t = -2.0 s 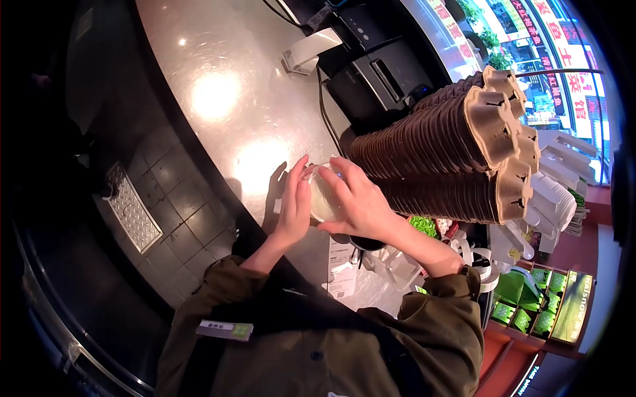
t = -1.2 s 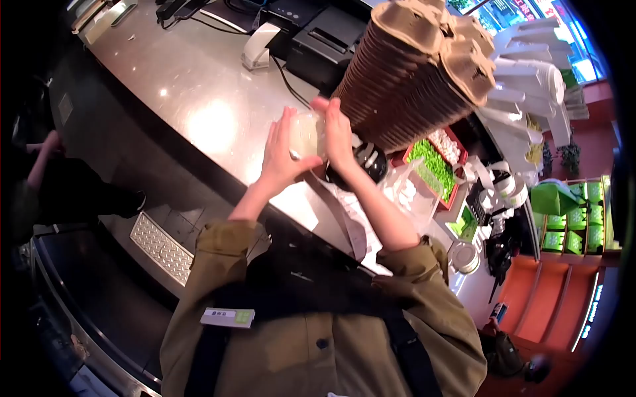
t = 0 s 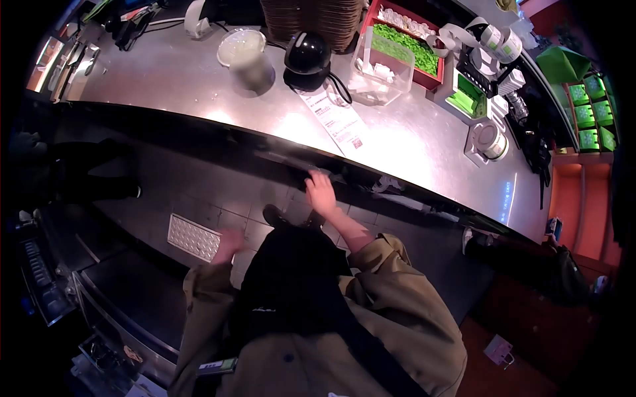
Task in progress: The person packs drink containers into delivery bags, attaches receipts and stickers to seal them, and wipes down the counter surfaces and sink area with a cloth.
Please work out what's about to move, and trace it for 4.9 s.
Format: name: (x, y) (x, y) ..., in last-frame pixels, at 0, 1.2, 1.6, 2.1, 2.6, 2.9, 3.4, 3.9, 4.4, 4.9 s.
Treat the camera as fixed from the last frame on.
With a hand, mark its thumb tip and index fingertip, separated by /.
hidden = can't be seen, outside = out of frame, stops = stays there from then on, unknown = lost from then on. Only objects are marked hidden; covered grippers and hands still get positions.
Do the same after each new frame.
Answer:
green delivery bag with black handles: hidden (244, 196) (189, 212) (149, 228) (207, 229) (186, 236) (179, 255) (87, 186) (86, 88) (108, 30)
thin white adhesive liner strip: hidden hidden (192, 265) hidden hidden hidden hidden hidden (80, 121) (99, 51)
left hand: (249, 217)/(249, 216) (234, 187)/(215, 159) (189, 241)/(185, 226) (149, 230)/(139, 213) (189, 265)/(191, 243) (177, 263)/(172, 246) (172, 262)/(171, 251) (70, 213)/(63, 189) (58, 103)/(62, 77) (85, 40)/(101, 15)
right hand: (309, 188)/(308, 179) (267, 123)/(263, 131) (180, 138)/(180, 142) (159, 232)/(155, 233) (185, 209)/(182, 203) (178, 209)/(175, 204) (183, 225)/(180, 219) (200, 45)/(223, 24) (217, 34)/(233, 39) (228, 18)/(238, 23)

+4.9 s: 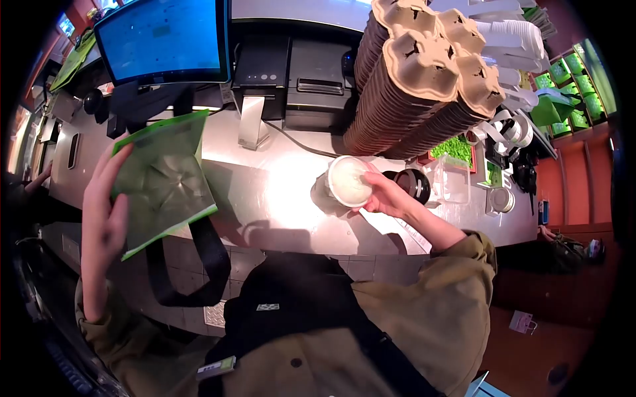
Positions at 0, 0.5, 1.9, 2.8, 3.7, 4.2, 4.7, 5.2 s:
lidded plastic drink cup: (347, 183) (399, 167) hidden (279, 160) hidden hidden hidden hidden
green delivery bag with black handles: (164, 184) (264, 176) (219, 166) (242, 118) (296, 157) (271, 168) (298, 160) (243, 184)
thin white adhesive liner strip: (171, 230) hidden hidden hidden hidden hidden (262, 210) (250, 209)
left hand: (113, 202)/(126, 147) (261, 165)/(278, 126) (219, 133)/(228, 106) (205, 141)/(223, 92) (208, 220)/(197, 183) (175, 245)/(148, 212) (214, 246)/(210, 231) (215, 234)/(210, 227)
right hand: (366, 175)/(350, 162) (505, 172)/(437, 121) (257, 152)/(267, 151) (250, 179)/(251, 159) (550, 37)/(546, 33) outside unknown

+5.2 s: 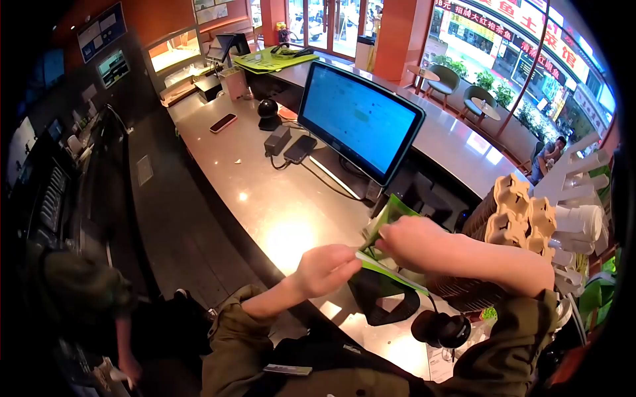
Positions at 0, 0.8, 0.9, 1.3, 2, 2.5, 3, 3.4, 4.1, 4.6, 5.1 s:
green delivery bag with black handles: (390, 253) (377, 244) (371, 239) (370, 242) (391, 252) (393, 261) (392, 262) (392, 259) (382, 261) (387, 264) (387, 264)
printed paper receipt: (440, 370) (440, 370) (440, 370) (440, 370) hidden hidden hidden hidden hidden (434, 372) (513, 369)
round black barcode scanner: (442, 329) (442, 329) (442, 329) (442, 329) (442, 329) (442, 329) (442, 329) (442, 329) (442, 329) (456, 332) (459, 332)
thin white adhesive liner strip: (383, 268) (528, 295) (545, 325) hidden hidden hidden hidden hidden hidden hidden hidden
left hand: (355, 268)/(361, 261) (344, 257)/(342, 244) (341, 233)/(341, 215) (349, 241)/(355, 233) (373, 264)/(374, 245) (377, 252)/(381, 236) (379, 245)/(382, 229) (381, 245)/(385, 207) (382, 260)/(387, 252) (447, 347)/(469, 321) (517, 362)/(527, 335)
right hand: (382, 249)/(397, 247) (552, 296)/(547, 296) (560, 331)/(557, 331) (530, 341)/(527, 341) (441, 301)/(452, 277) (418, 272)/(431, 255) (416, 262)/(429, 256) (431, 248)/(432, 260) (464, 309)/(467, 307) (442, 369)/(445, 369) (514, 376)/(512, 374)

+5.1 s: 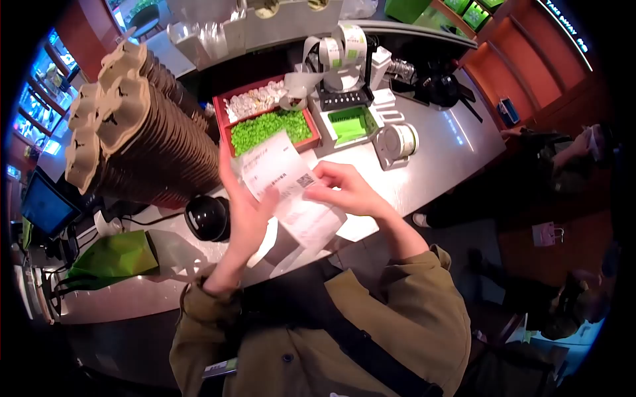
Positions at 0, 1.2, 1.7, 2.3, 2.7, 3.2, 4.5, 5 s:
green delivery bag with black handles: (111, 258) (111, 258) (111, 258) (111, 258) (111, 258) (111, 258) (118, 233) (94, 237)
printed paper receipt: (290, 191) (321, 104) (289, 91) (250, 212) (203, 294) (98, 333) (109, 263) (86, 262)
white and green sealing sticker: hidden hidden (374, 63) (284, 169) (197, 272) (64, 325) (84, 242) (60, 244)
long sticker backing strip: (300, 87) (312, 79) (302, 78) stops
left hand: (266, 189)/(233, 149) (323, 97)/(330, 95) (290, 94)/(300, 80) (239, 218)/(268, 171) (179, 301)/(186, 277) (75, 342)/(75, 337) (89, 257)/(95, 251) (96, 252)/(74, 235)
right hand: (313, 193)/(313, 189) (336, 95)/(336, 85) (402, 80)/(392, 73) (316, 151)/(295, 154) (226, 250)/(190, 243) (99, 301)/(100, 301) (79, 239)/(79, 228) (52, 233)/(53, 221)

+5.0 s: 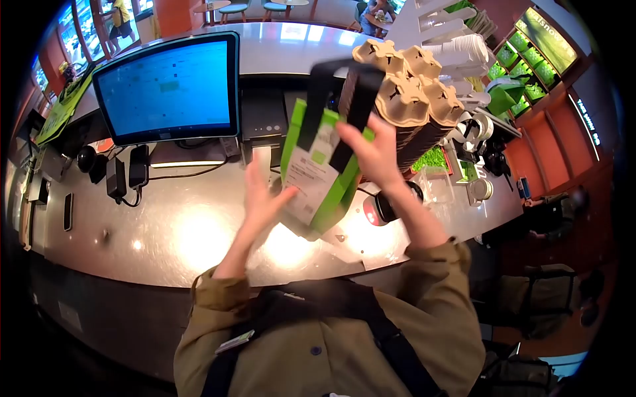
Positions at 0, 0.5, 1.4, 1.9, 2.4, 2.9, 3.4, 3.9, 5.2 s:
green delivery bag with black handles: (323, 167) (340, 34) (339, 23) (344, 7) stops
printed paper receipt: (308, 189) (319, 99) outside (327, 1) hidden hidden hidden hidden hidden
left hand: (290, 187)/(256, 150) (231, 220)/(229, 215) (178, 220)/(179, 217) (114, 231)/(109, 227) (109, 200)/(107, 198) (100, 205)/(97, 204) (436, 217)/(436, 209) (448, 202)/(448, 198) (462, 140)/(460, 136)
right hand: (344, 124)/(342, 113) outside outside (456, 23)/(452, 24) (506, 211)/(504, 211) (464, 224)/(464, 222) (445, 217)/(441, 214) (435, 181)/(433, 178) (445, 180)/(444, 178)

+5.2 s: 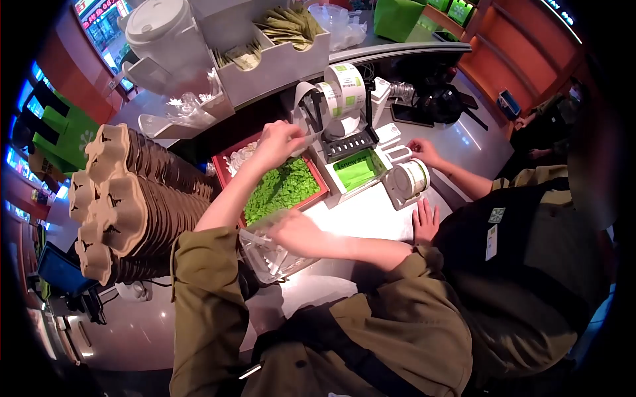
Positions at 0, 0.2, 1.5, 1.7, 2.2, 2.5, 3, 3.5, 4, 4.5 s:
long sticker backing strip: (308, 134) (302, 137) (307, 150) (267, 207) (225, 270) (261, 292) (283, 263) (263, 228) (270, 230) (289, 241)
left hand: (301, 142)/(299, 135) (296, 143)/(293, 138) (289, 151)/(289, 151) (184, 187)/(185, 174) (109, 293)/(102, 281) (201, 214)/(207, 207) (284, 223)/(291, 225) (250, 216)/(253, 205) (255, 222)/(255, 205) (288, 251)/(284, 223)
right hand: (278, 238)/(275, 234) (287, 199)/(292, 194) (324, 143)/(326, 146) (347, 148)/(343, 131) (257, 175)/(250, 167) (273, 281)/(258, 274) (295, 271)/(284, 265) (279, 175)/(284, 169) (284, 152)/(283, 156) (326, 173)/(326, 148)

